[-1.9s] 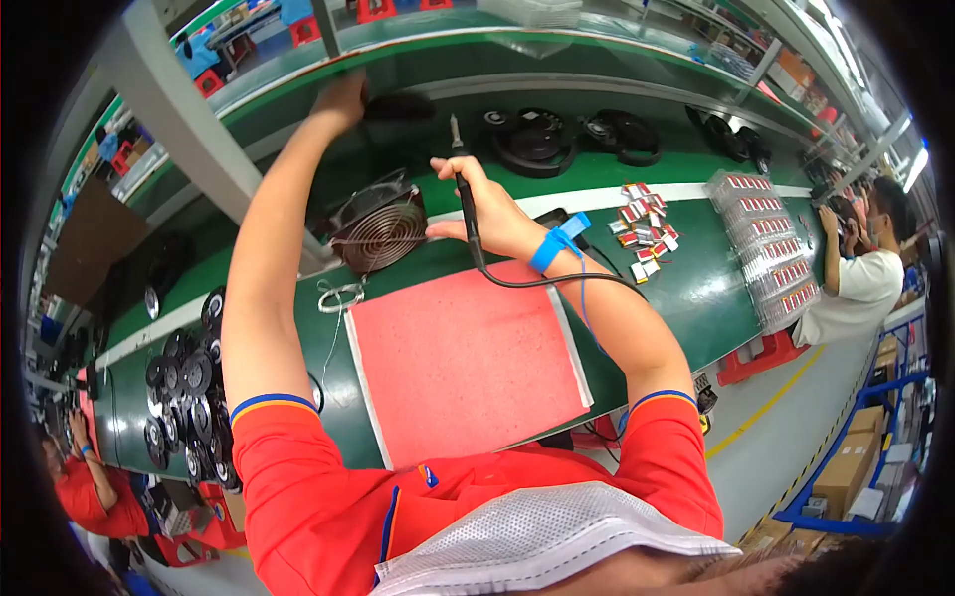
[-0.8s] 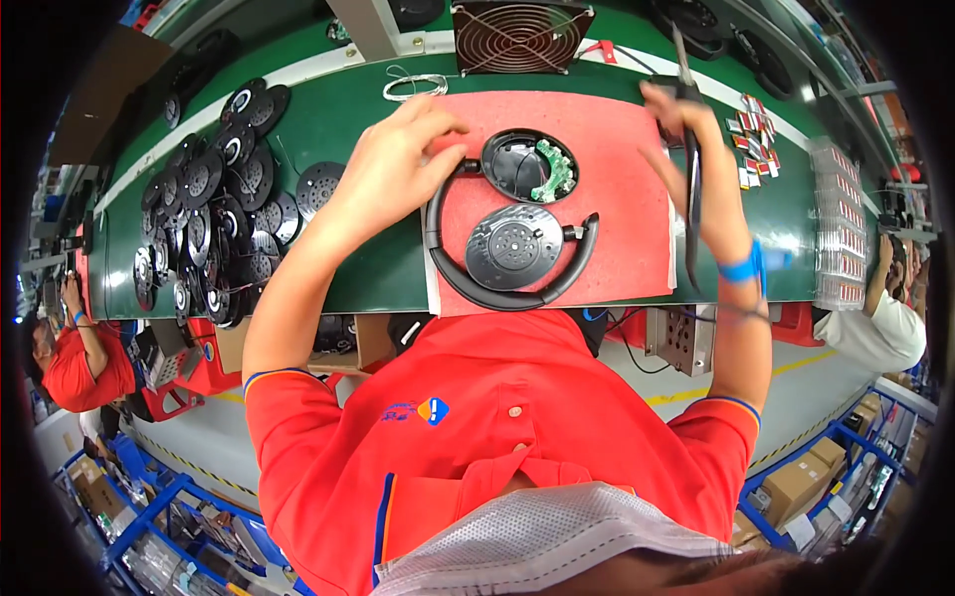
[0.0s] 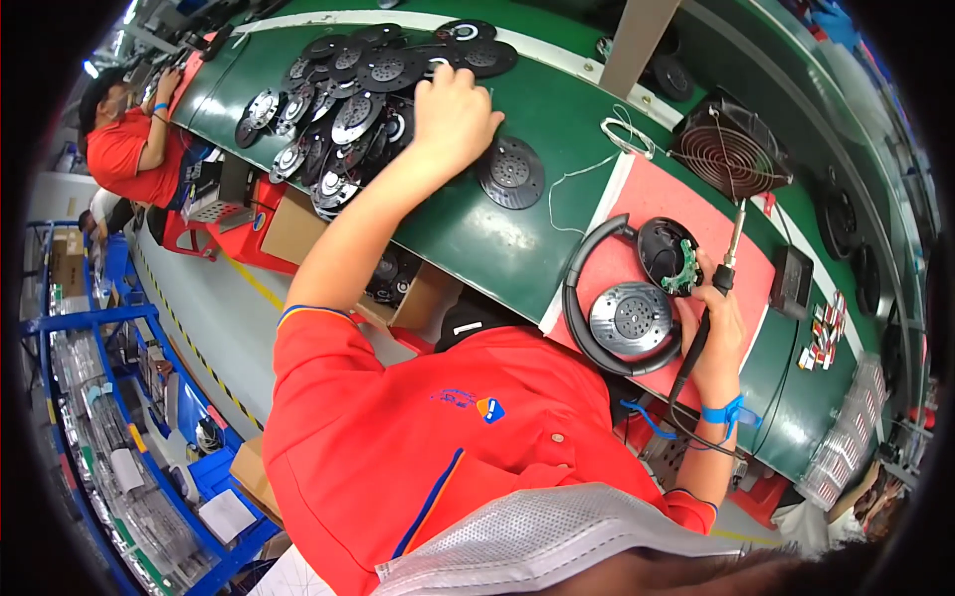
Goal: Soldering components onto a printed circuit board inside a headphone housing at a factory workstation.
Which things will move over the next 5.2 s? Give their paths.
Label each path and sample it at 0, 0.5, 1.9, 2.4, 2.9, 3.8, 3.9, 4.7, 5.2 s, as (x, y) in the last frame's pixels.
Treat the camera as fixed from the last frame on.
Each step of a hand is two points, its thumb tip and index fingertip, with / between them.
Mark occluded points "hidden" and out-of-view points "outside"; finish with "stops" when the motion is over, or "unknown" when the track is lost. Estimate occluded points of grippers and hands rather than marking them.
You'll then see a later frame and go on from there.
soldering iron: (715, 298) (708, 267) (728, 272) (737, 277) (722, 323) (713, 314) stops
black headphones with green circuit board: (639, 292) (625, 265) (633, 277) stops
round black speaker plate with wires: (510, 173) (539, 205) (583, 270) (555, 271) stops
left hand: (490, 113)/(477, 103) (605, 197)/(603, 203) (673, 249)/(675, 246) (648, 222)/(647, 218) (646, 224)/(645, 218) stops
right hand: (683, 299)/(701, 292) (676, 273)/(693, 261) (683, 259)/(712, 256) (706, 272)/(723, 249) (722, 295)/(704, 294) (713, 285)/(697, 284) (712, 285)/(696, 284) (720, 290)/(702, 290) (715, 291)/(699, 291)

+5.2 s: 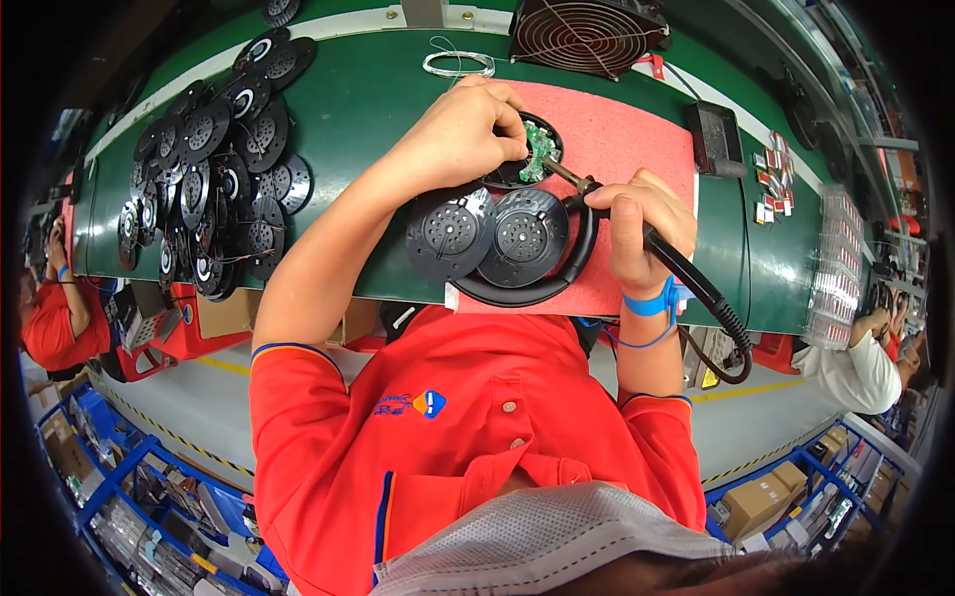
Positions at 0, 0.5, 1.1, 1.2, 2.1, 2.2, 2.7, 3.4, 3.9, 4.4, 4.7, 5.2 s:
soldering iron: (630, 221) (626, 221) (623, 218) (623, 218) (623, 218) (623, 218) (632, 222) (620, 212) (622, 212) (761, 272) (762, 286) (772, 320)
pile of small red and silver batteries: (773, 177) (773, 177) (773, 177) (773, 177) (773, 177) (773, 177) (773, 177) (773, 177) (773, 177) (773, 177) (773, 177) (739, 170)
left hand: (515, 152)/(514, 145) (515, 152)/(514, 146) (516, 151)/(513, 145) (516, 151)/(513, 145) (518, 152)/(514, 146) (519, 152)/(513, 145) (517, 150)/(513, 142) (520, 147)/(514, 144) (516, 142)/(514, 139) (511, 132)/(505, 126) (717, 252)/(723, 220) (776, 182)/(778, 161)
right hand: (616, 192)/(600, 196) (610, 192)/(594, 196) (608, 192)/(592, 198) (607, 190)/(592, 197) (606, 190)/(591, 196) (605, 190)/(589, 196) (614, 191)/(598, 195) (591, 185)/(589, 193) (597, 183)/(592, 193) (749, 257)/(763, 253) (754, 284)/(763, 275) (764, 309)/(774, 311)

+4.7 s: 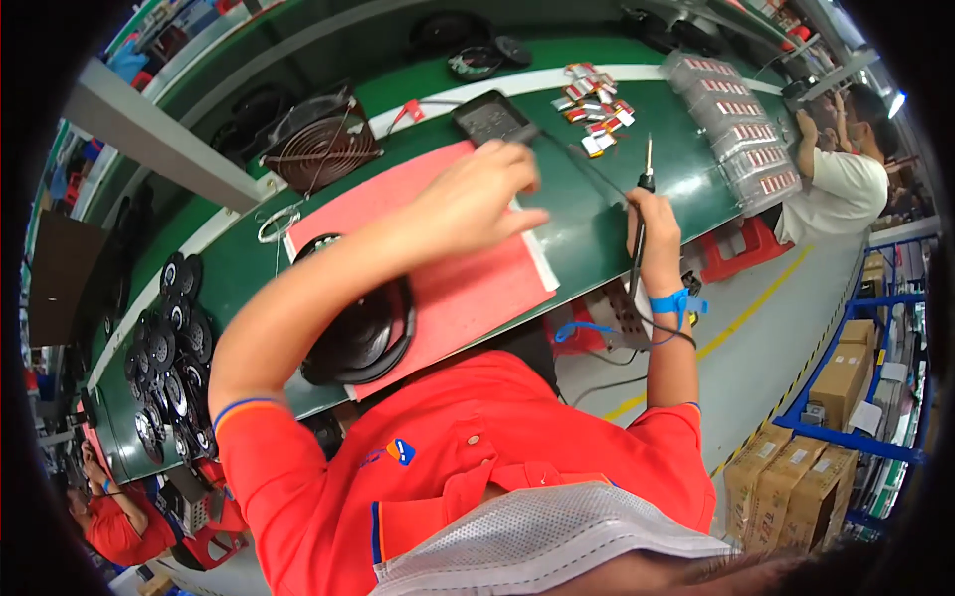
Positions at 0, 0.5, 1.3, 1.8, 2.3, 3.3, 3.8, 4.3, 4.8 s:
soldering iron: (643, 206) (675, 227) (689, 156) (669, 158) (657, 165) (460, 193) (361, 220) (373, 223) (370, 279)
pile of small red and silver batteries: (592, 106) (573, 123) (592, 153) (590, 180) (573, 192) stops
small battery with yellow tape: hidden hidden hidden hidden hidden (393, 223) (301, 271) (296, 278) (314, 281)
left hand: (538, 221)/(529, 189) (608, 104)/(602, 85) (624, 139)/(607, 113) (614, 193)/(624, 171) (575, 177)/(577, 149) (407, 226)/(407, 216) (322, 258)/(328, 257) (316, 262)/(320, 267) (328, 279)/(325, 277)
right hand: (636, 209)/(634, 196) (661, 223)/(668, 218) (677, 136)/(683, 131) (665, 164)/(662, 152) (654, 166)/(650, 154) (428, 217)/(427, 197) (337, 256)/(328, 226) (360, 237)/(341, 230) (362, 301)/(376, 269)

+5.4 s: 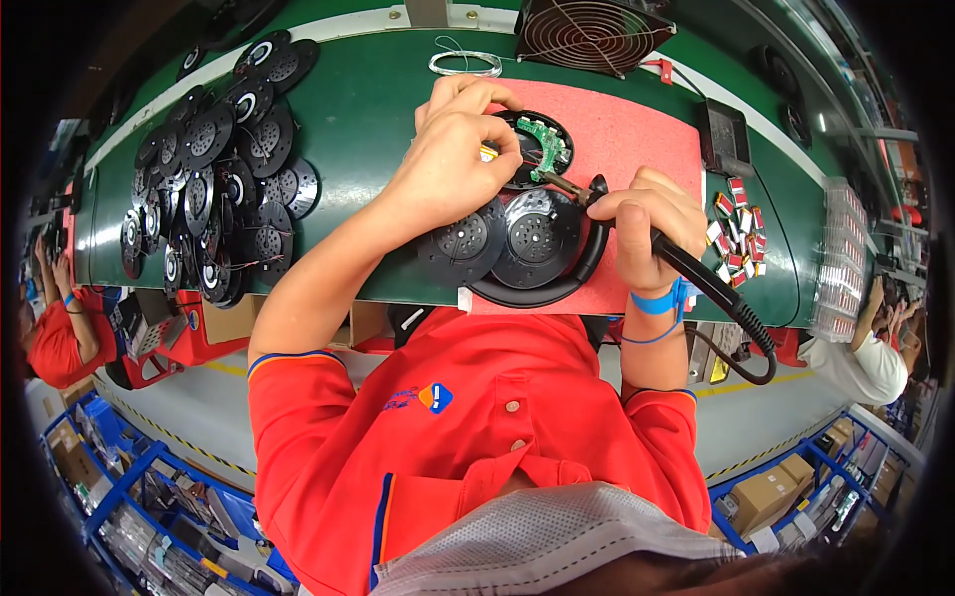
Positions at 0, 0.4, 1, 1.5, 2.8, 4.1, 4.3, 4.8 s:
soldering iron: (639, 226) (633, 223) (639, 223) (636, 224) (632, 221) (798, 220) (816, 138) (812, 162)
black headphones with green circuit board: (534, 210) (534, 210) (534, 210) (534, 210) (534, 210) (763, 134) (814, 115) (808, 106)
round black speaker plate with wires: (461, 238) (461, 238) (461, 238) (461, 238) (461, 238) (747, 108) (797, 93) hidden
left hand: (509, 157)/(504, 155) (510, 157)/(504, 154) (510, 156)/(507, 155) (510, 158)/(504, 154) (514, 160)/(515, 154) outside outside unknown
right hand: (619, 196)/(605, 207) (613, 191)/(598, 204) (623, 193)/(607, 206) (618, 189)/(605, 203) (612, 189)/(599, 202) (766, 220)/(786, 208) (800, 138)/(813, 128) (792, 167)/(805, 151)

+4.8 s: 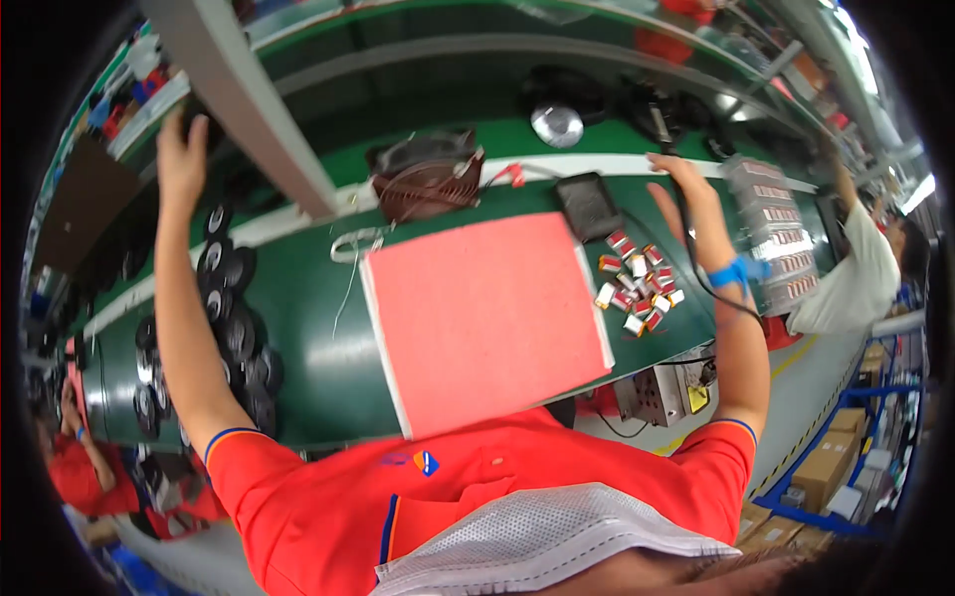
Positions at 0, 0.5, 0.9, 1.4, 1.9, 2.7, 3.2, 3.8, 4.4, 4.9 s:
soldering iron: (673, 171) (568, 313) (540, 326) (522, 312) (499, 286) (498, 298) (523, 287) (515, 271) (505, 279) (517, 290)
black headphones with green circuit board: (198, 122) (405, 362) (446, 351) (451, 355) (465, 342) (460, 343) (455, 353) stops
round black speaker plate with wires: hidden hidden hidden hidden hidden (229, 344) (454, 388) (445, 381) (449, 373) (450, 373)
left hand: (197, 116)/(187, 106) (311, 389)/(319, 354) (378, 344)/(375, 328) (426, 359)/(426, 335) (292, 339)/(268, 324) (208, 302)/(209, 302) (473, 325)/(464, 328) (462, 298)/(468, 294) (448, 294)/(445, 294) (437, 304)/(433, 300)
right hand: (659, 188)/(660, 167) (547, 329)/(543, 323) (521, 340)/(515, 333) (506, 328)/(496, 316) (494, 297)/(476, 290) (487, 302)/(471, 299) (487, 314)/(490, 293) (478, 293)/(484, 273) (474, 296)/(474, 280) (499, 314)/(494, 276)

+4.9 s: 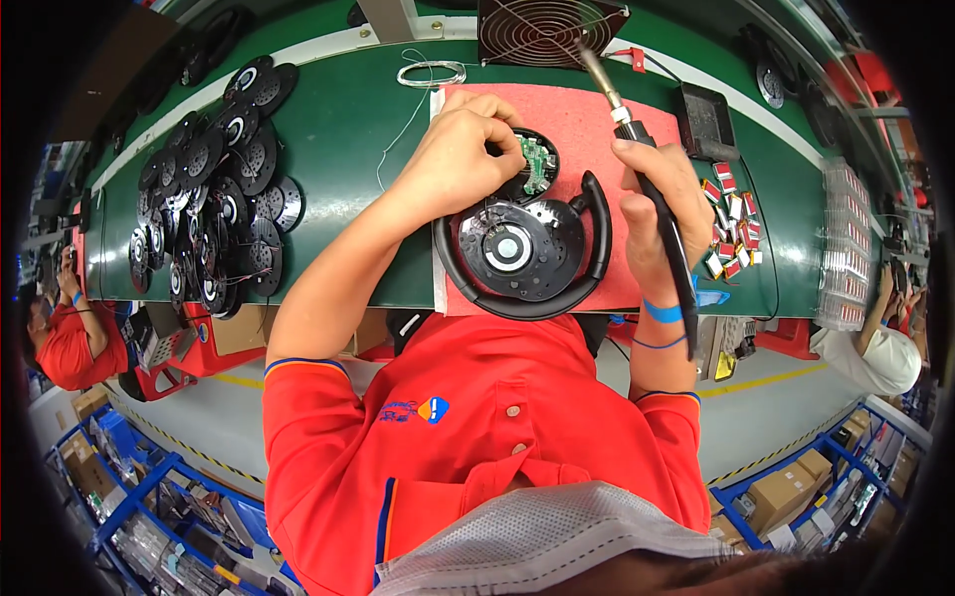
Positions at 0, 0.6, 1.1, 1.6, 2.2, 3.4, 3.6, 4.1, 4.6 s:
soldering iron: (646, 171) (642, 226) (627, 223) (622, 219) (626, 221) (632, 222) (633, 224) (627, 224) (623, 224)
right hand: (618, 190)/(617, 146) (632, 197)/(610, 202) (614, 191)/(598, 202) (606, 190)/(593, 201) (613, 191)/(597, 205) (621, 193)/(603, 203) (623, 196)/(604, 206) (609, 197)/(596, 209) (606, 198)/(593, 207)

